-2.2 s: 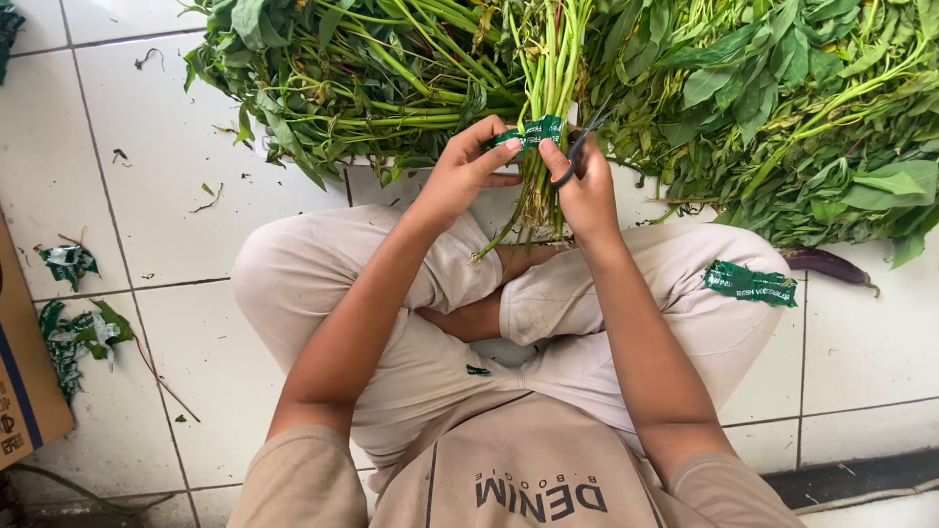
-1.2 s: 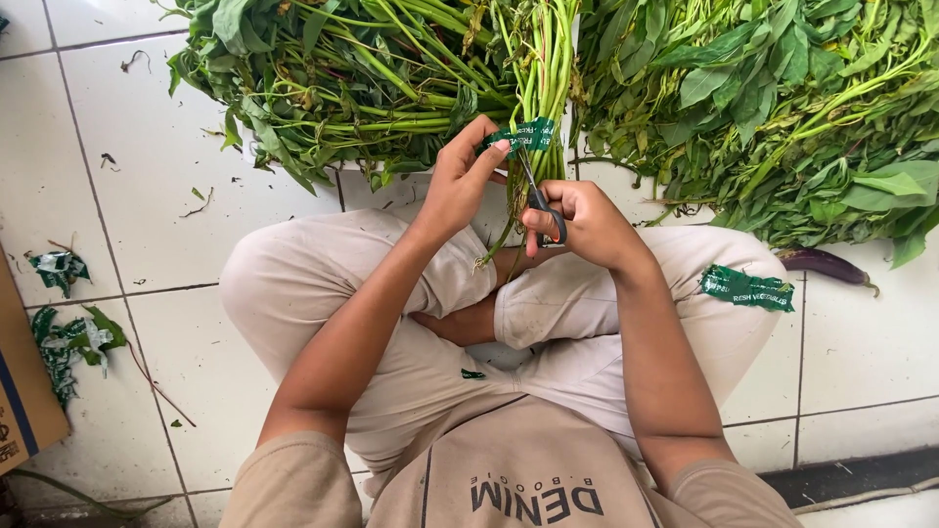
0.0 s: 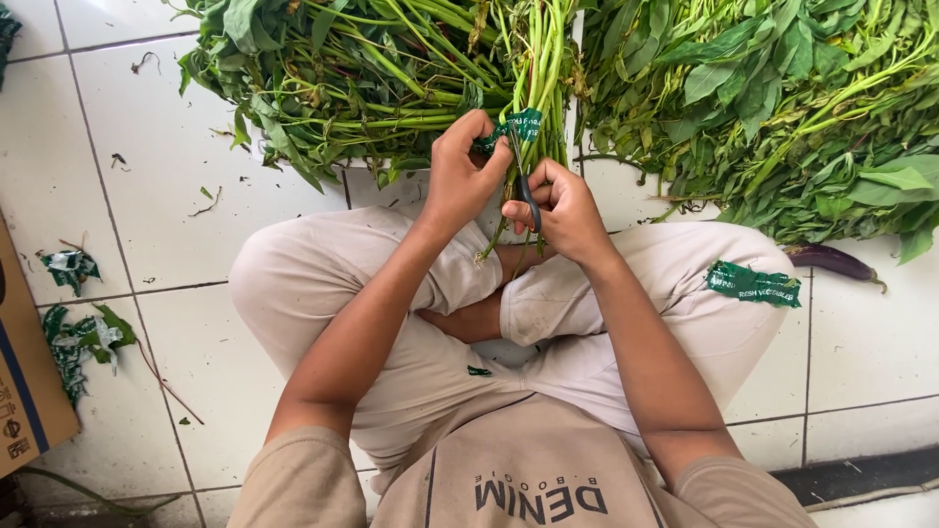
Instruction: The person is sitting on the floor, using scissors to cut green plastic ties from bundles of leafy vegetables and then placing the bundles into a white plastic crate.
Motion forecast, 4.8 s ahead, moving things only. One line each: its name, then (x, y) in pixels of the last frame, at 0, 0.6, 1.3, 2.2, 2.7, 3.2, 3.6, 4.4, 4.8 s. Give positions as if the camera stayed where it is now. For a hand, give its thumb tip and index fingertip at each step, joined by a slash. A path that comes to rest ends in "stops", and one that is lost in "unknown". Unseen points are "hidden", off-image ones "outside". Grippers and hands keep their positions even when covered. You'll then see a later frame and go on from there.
black and orange scissors: (525, 188) (562, 150) (528, 186) (525, 183) stops
left hand: (502, 136)/(484, 151) (511, 148)/(493, 166) (491, 132)/(484, 152) (506, 122)/(500, 137) (508, 128)/(504, 168) (486, 110)/(483, 146) (480, 110)/(476, 146) (497, 131)/(477, 166) (498, 130)/(477, 165)
right hand: (503, 209)/(524, 198) (547, 154)/(552, 157) (511, 206)/(524, 209) (502, 201)/(524, 198) (499, 193)/(518, 195) (502, 196)/(518, 198) (504, 202)/(518, 200) (509, 205)/(520, 208) (505, 204)/(517, 209)

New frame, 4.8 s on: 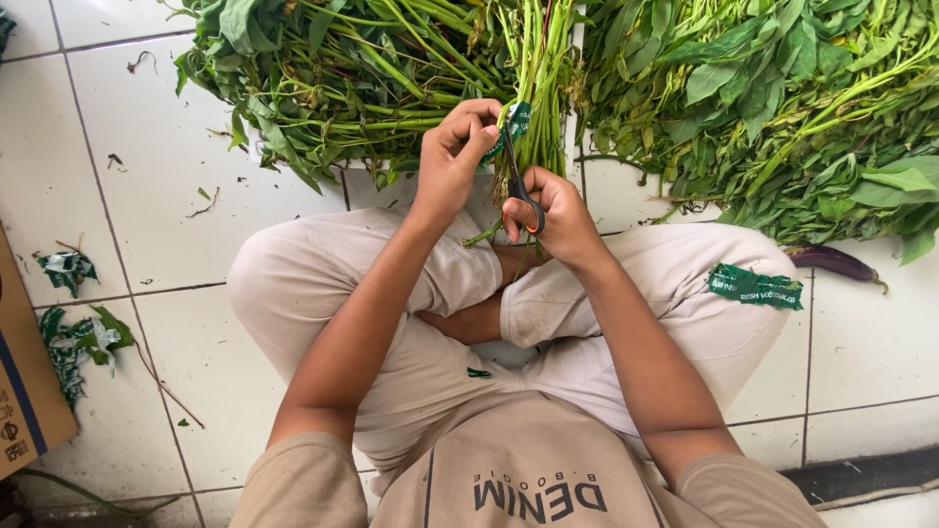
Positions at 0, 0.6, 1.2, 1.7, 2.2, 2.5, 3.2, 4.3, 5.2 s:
black and orange scissors: (518, 185) (519, 196) (523, 189) (577, 158) (551, 153) (554, 143) (547, 138) (594, 123) (575, 132)
green printed plastic tie: (515, 122) (513, 140) (517, 137) (494, 128) (497, 123) (500, 125) (492, 126) (500, 125) (508, 137)
left hand: (495, 129)/(474, 164) (500, 149)/(472, 165) (501, 127)/(480, 160) (502, 136)/(479, 140) (510, 148)/(495, 130) (495, 150)/(499, 129) (497, 151)/(496, 135) (503, 147)/(495, 122) (490, 132)/(499, 137)
right hand: (503, 203)/(515, 208) (504, 220)/(528, 214) (502, 216)/(526, 206) (540, 181)/(559, 169) (511, 159)/(552, 137) (512, 146)/(554, 129) (510, 144)/(545, 125) (564, 121)/(573, 119) (550, 139)/(542, 129)

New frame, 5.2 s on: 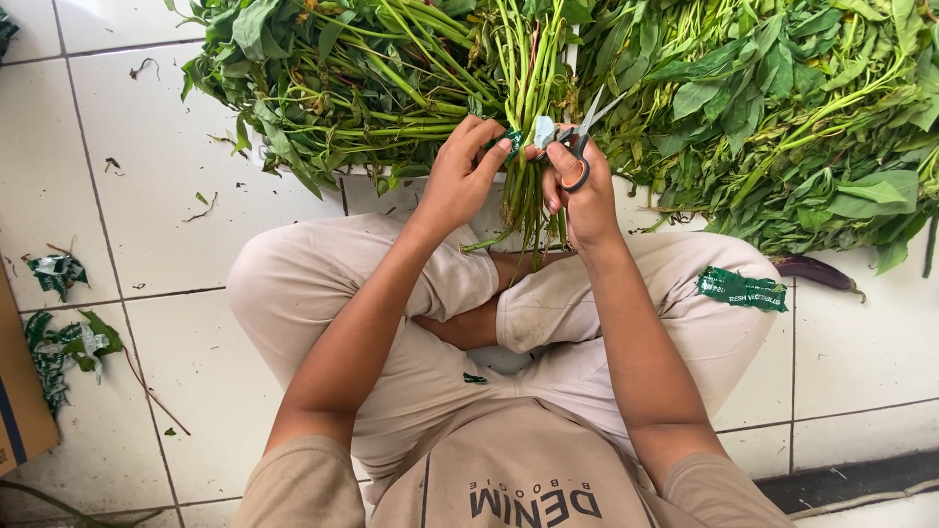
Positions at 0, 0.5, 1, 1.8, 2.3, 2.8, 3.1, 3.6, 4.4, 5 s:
black and orange scissors: (581, 136) (573, 135) (569, 134) (579, 139) (621, 133) (603, 156) (648, 217) (824, 352) (808, 315) (817, 320)
green printed plastic tie: (516, 139) (511, 146) (508, 143) (499, 123) (531, 132) (526, 147) (566, 190) (736, 311) (747, 288) (736, 292)
short green stem piece: hidden hidden hidden hidden hidden (549, 204) (589, 261) (656, 354) stops
left hand: (499, 135)/(507, 140) (497, 139)/(496, 143) (484, 118)/(480, 126) (503, 140)/(499, 121) (530, 155)/(519, 130) (530, 170)/(526, 147) (568, 215)/(571, 194) (772, 343)/(785, 339) (797, 318)/(774, 310) (773, 307)/(775, 301)
right hand: (557, 142)/(548, 133) (535, 154)/(546, 139) (534, 161)/(547, 138) (536, 169)/(549, 143) (569, 151)/(592, 129) (555, 184)/(572, 159) (598, 231)/(614, 207) (766, 348)/(788, 332) (785, 314)/(819, 305) (789, 315)/(821, 308)

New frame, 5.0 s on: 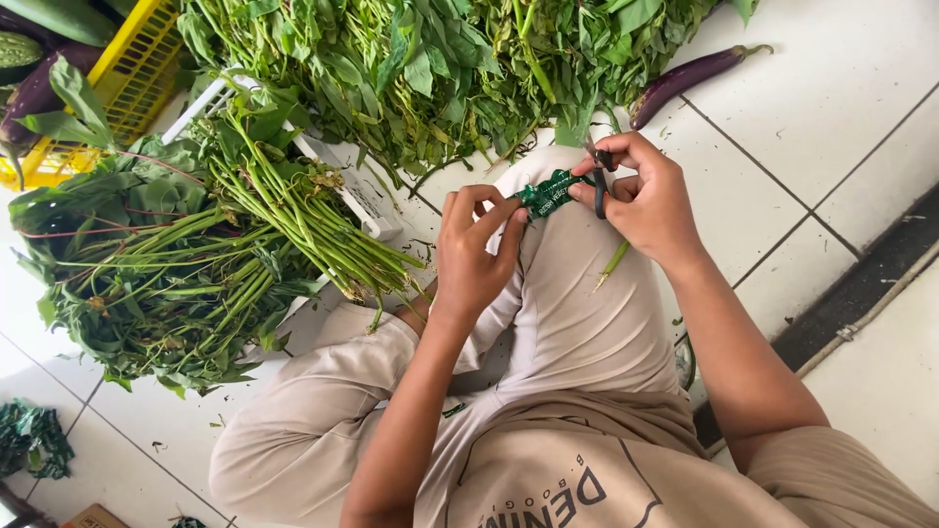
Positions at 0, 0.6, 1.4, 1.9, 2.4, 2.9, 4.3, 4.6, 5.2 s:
black and orange scissors: (599, 169) (601, 178) (610, 153) (691, 115) (404, 196) (314, 211) (308, 228) (310, 229) (311, 209)
bundle of long-stemmed greens: (291, 202) (291, 202) (291, 202) (291, 202) (291, 202) (291, 202) (292, 209) (289, 205) (271, 164)
short green stem piece: (613, 261) (613, 261) (613, 261) (606, 239) (466, 227) hidden hidden hidden hidden
left hand: (525, 210)/(525, 202) (564, 204)/(558, 198) (582, 225)/(571, 186) (577, 253)/(565, 203) (394, 287)/(395, 275) (260, 263)/(267, 273) (273, 251)/(298, 266) (262, 257)/(292, 260) (272, 251)/(305, 249)
right hand: (573, 187)/(591, 157) (570, 204)/(586, 175) (578, 177)/(607, 149) (681, 125)/(633, 130) (380, 239)/(372, 189) (294, 236)/(305, 213) (299, 263)/(300, 228) (297, 265)/(293, 224) (299, 245)/(284, 205)

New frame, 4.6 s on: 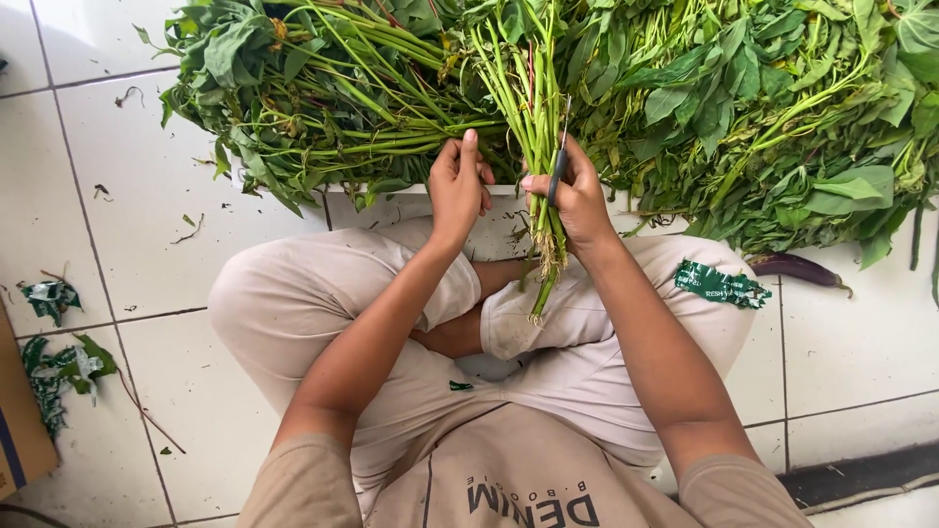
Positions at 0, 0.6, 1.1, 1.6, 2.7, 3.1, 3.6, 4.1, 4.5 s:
black and orange scissors: (559, 161) (622, 161) (562, 189) (539, 210) (428, 96) (564, 136) outside outside outside
bundle of long-stemmed greens: (534, 117) (593, 84) (452, 100) (394, 75) (319, 19) (342, 54) stops
left hand: (467, 135)/(480, 160) (466, 135)/(486, 158) (556, 143)/(514, 120) (486, 120)/(513, 147) (389, 95)/(366, 67) (426, 110)/(418, 96) (643, 135)/(639, 127) outside outside
right hand: (521, 180)/(535, 140) (577, 178)/(594, 134) (534, 223)/(531, 171) (495, 214)/(509, 149) (421, 115)/(406, 45) (515, 135)/(537, 98) outside outside outside

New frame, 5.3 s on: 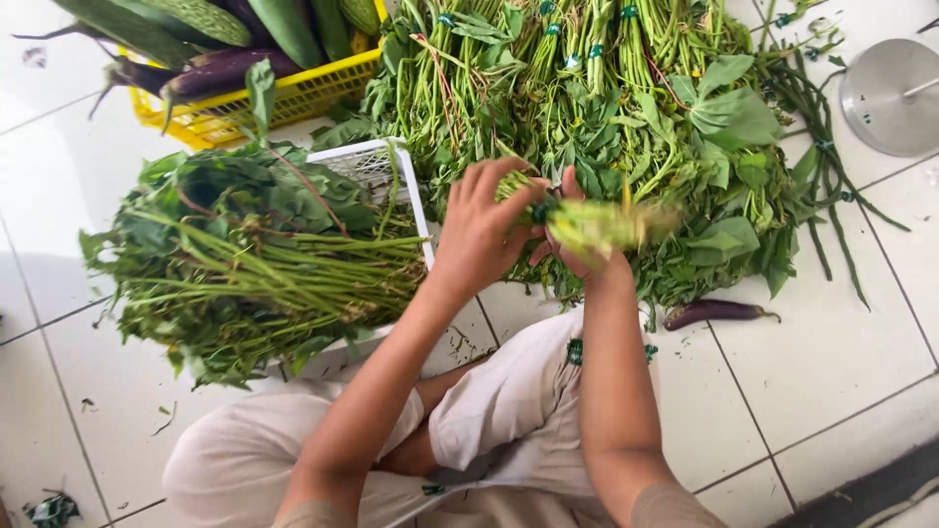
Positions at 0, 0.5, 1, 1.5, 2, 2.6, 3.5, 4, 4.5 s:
black and orange scissors: (558, 198) (559, 404) outside outside (524, 351) (450, 258) (410, 327) (416, 327) (423, 321)
tied bundle of leafy greens: (565, 214) (518, 386) (458, 511) (465, 471) (447, 326) (368, 206) (361, 233) (360, 235) (352, 238)
left hand: (524, 221)/(540, 198) (466, 441)/(481, 414) outside/(489, 486) outside/(469, 512) (434, 407)/(445, 331) (374, 232)/(393, 223) (361, 257)/(389, 239) (355, 267)/(387, 244) (349, 267)/(382, 257)
right hand: (575, 170)/(528, 201) (506, 405)/(538, 345) outside outside/(503, 483) (487, 368)/(513, 328) (427, 279)/(452, 262) (410, 361)/(416, 338) (405, 363)/(422, 337) (412, 357)/(429, 324)

